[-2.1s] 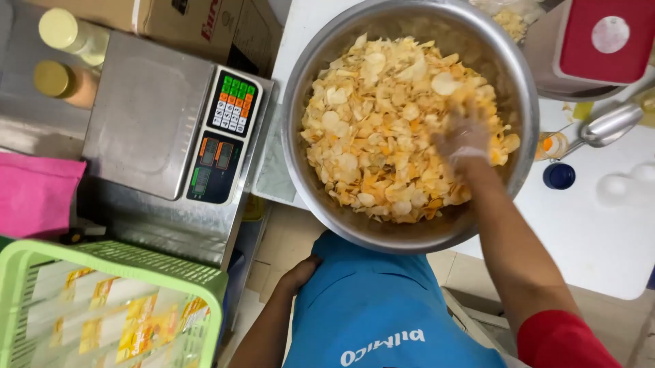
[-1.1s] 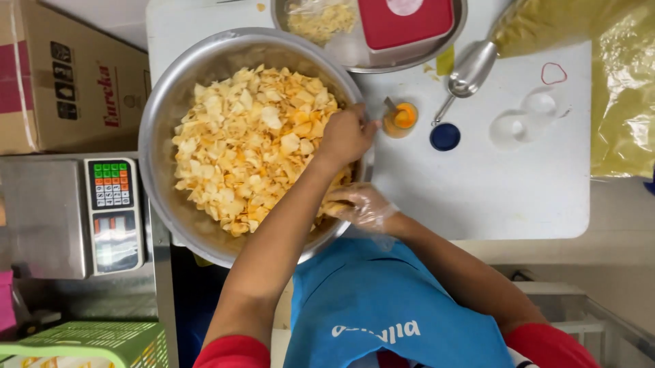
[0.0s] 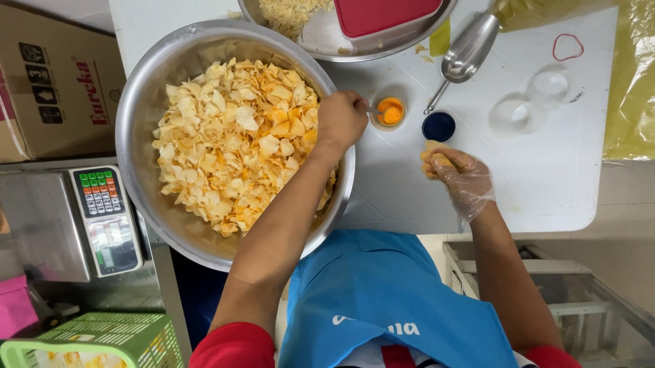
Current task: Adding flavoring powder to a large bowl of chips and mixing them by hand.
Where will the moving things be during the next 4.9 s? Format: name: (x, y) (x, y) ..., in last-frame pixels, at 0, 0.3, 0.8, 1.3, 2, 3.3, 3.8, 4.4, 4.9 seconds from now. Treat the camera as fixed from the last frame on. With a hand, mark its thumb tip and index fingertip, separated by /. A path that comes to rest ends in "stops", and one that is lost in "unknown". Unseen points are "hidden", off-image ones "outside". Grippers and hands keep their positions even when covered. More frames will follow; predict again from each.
small metal spoon: (377, 111) (370, 109) (353, 115) (209, 202) (24, 255) (40, 262) (57, 250) (69, 254) (65, 232)
left hand: (365, 101)/(364, 105) (351, 103)/(355, 106) (317, 116)/(322, 116) (213, 208)/(220, 199) (26, 276)/(31, 263) (46, 274)/(49, 265) (59, 265)/(61, 258) (72, 273)/(75, 265) (65, 251)/(67, 244)
right hand: (433, 158)/(435, 149) (434, 141)/(433, 136) (433, 111)/(429, 112) (291, 119)/(273, 130) (159, 134)/(159, 122) (271, 165)/(277, 150) (204, 172)/(200, 163) (247, 58)/(256, 57) (275, 99)/(276, 86)

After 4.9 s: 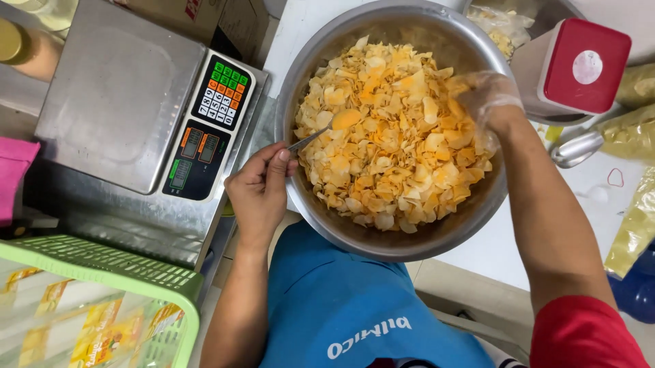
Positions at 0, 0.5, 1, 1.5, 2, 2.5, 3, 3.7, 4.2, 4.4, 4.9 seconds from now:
small metal spoon: (321, 132) (274, 137) (272, 140) (270, 153) (283, 144) (269, 172) (291, 145) (391, 132) (559, 155) (557, 165) (535, 163)
left hand: (283, 152)/(286, 144) (235, 164)/(238, 156) (236, 168)/(237, 160) (234, 185)/(234, 176) (249, 174)/(249, 165) (237, 209)/(233, 200) (252, 180)/(251, 172) (353, 159)/(352, 149) (539, 150)/(537, 146) (551, 160)/(542, 157) (533, 171)/(526, 175)
right hand: (465, 109)/(462, 99) (357, 123)/(351, 124) (346, 147)/(338, 148) (316, 136)/(313, 93) (420, 112)/(413, 81) (364, 44)/(388, 55) (423, 163)/(407, 132) (425, 175)/(424, 142) (476, 222)/(481, 204) (511, 237)/(512, 222) (549, 245)/(554, 233)

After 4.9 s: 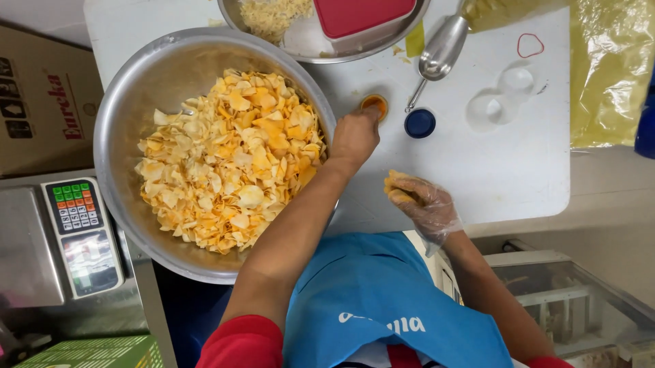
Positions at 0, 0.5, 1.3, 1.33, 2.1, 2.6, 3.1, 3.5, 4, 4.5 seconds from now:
small metal spoon: (372, 107) (356, 112) (298, 137) (288, 143) outside (8, 265) outside (6, 251) (26, 229) (36, 232)
left hand: (373, 118)/(373, 123) (335, 109)/(340, 111) (258, 149)/(266, 141) (252, 156)/(258, 147) outside (4, 300)/(2, 291) outside outside (7, 264)/(10, 256) (16, 267)/(19, 259)
right hand: (395, 198)/(398, 182) (409, 174)/(414, 159) (356, 104)/(334, 108) (349, 105)/(326, 108) (173, 124)/(172, 109) (177, 95)/(176, 74) (133, 134)/(123, 128) (205, 183)/(211, 175) (232, 216)/(235, 204) (267, 129)/(273, 124)

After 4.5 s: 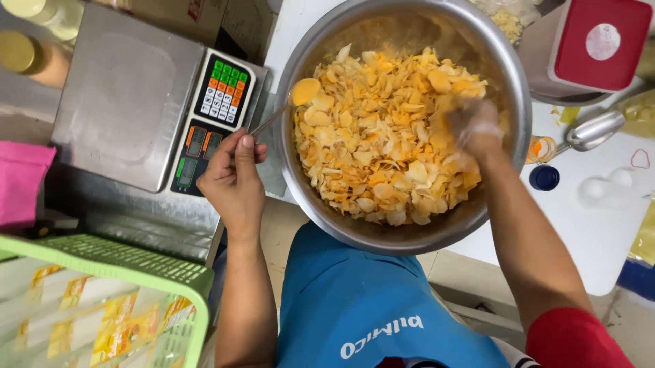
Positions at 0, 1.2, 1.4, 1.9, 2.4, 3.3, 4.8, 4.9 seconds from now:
large steel bowl of chips: (403, 123) (403, 123) (403, 123) (403, 123) (403, 123) (400, 119) (403, 158) (411, 156)
small metal spoon: (281, 111) (543, 141) (543, 141) hidden hidden hidden hidden hidden
left hand: (246, 138)/(248, 131) (533, 125)/(547, 107) (382, 111)/(377, 123) (292, 238)/(285, 227) (275, 232)/(270, 225) (279, 181)/(294, 177) (253, 158)/(261, 168) (253, 143)/(261, 150)
right hand: (448, 124)/(447, 121) (450, 189)/(456, 178) (454, 162)/(458, 149) (352, 127)/(346, 124) (328, 124)/(336, 109) (481, 115)/(485, 102) (532, 148)/(524, 144) (558, 119)/(542, 146)

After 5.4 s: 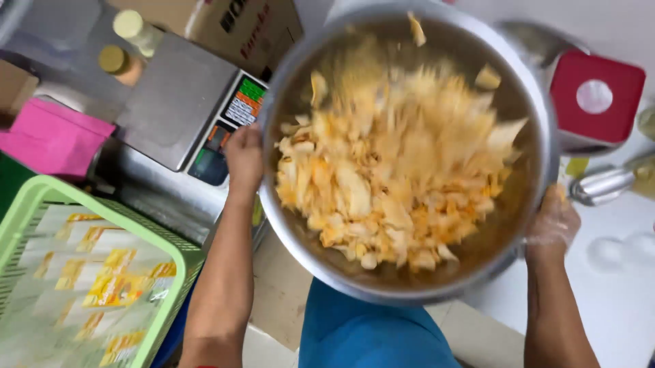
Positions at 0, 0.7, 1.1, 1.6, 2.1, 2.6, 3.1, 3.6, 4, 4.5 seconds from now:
large steel bowl of chips: (407, 151) (402, 196) (435, 119) (400, 187) (414, 166) (409, 184) (395, 203) (445, 124) (393, 156) (395, 133)
left hand: (252, 122)/(260, 136) (257, 147)/(264, 166) (241, 169)/(250, 184) (260, 140)/(261, 158) (240, 144)/(248, 163) (268, 125)/(271, 144) (256, 156)/(259, 175) (235, 179)/(244, 194) (266, 130)/(270, 150) (266, 171)/(273, 170)
right hand: (561, 181)/(544, 196) (549, 183)/(541, 199) (585, 197)/(579, 211) (547, 193)/(535, 207) (591, 170)/(577, 195) (560, 206)/(552, 224) (542, 201)/(533, 207) (587, 198)/(586, 207) (520, 190)/(510, 204) (445, 167)/(458, 155)

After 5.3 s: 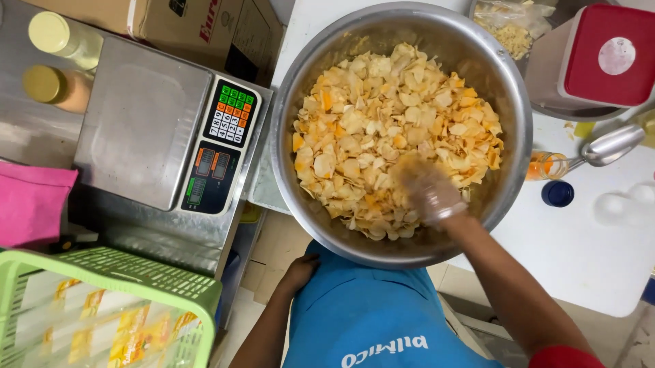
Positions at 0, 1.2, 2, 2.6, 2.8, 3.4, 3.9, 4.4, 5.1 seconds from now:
small metal spoon: (556, 162) (573, 166) (567, 163) (590, 165) (602, 171) (499, 192) (347, 171) (268, 190) (273, 177)
left hand: (319, 259)/(319, 254) (558, 166)/(549, 167) (541, 152)/(532, 161) (549, 153)/(550, 161) (548, 160)/(551, 168) (471, 205)/(477, 197) (313, 191)/(318, 182) (246, 208)/(254, 199) (248, 196)/(256, 188)
right hand: (399, 203)/(387, 173) (569, 250)/(570, 238) (585, 226)/(589, 218) (604, 199)/(592, 194) (601, 184)/(587, 186) (479, 136)/(463, 143) (389, 152)/(390, 141) (471, 78)/(462, 70) (467, 128)/(462, 121)

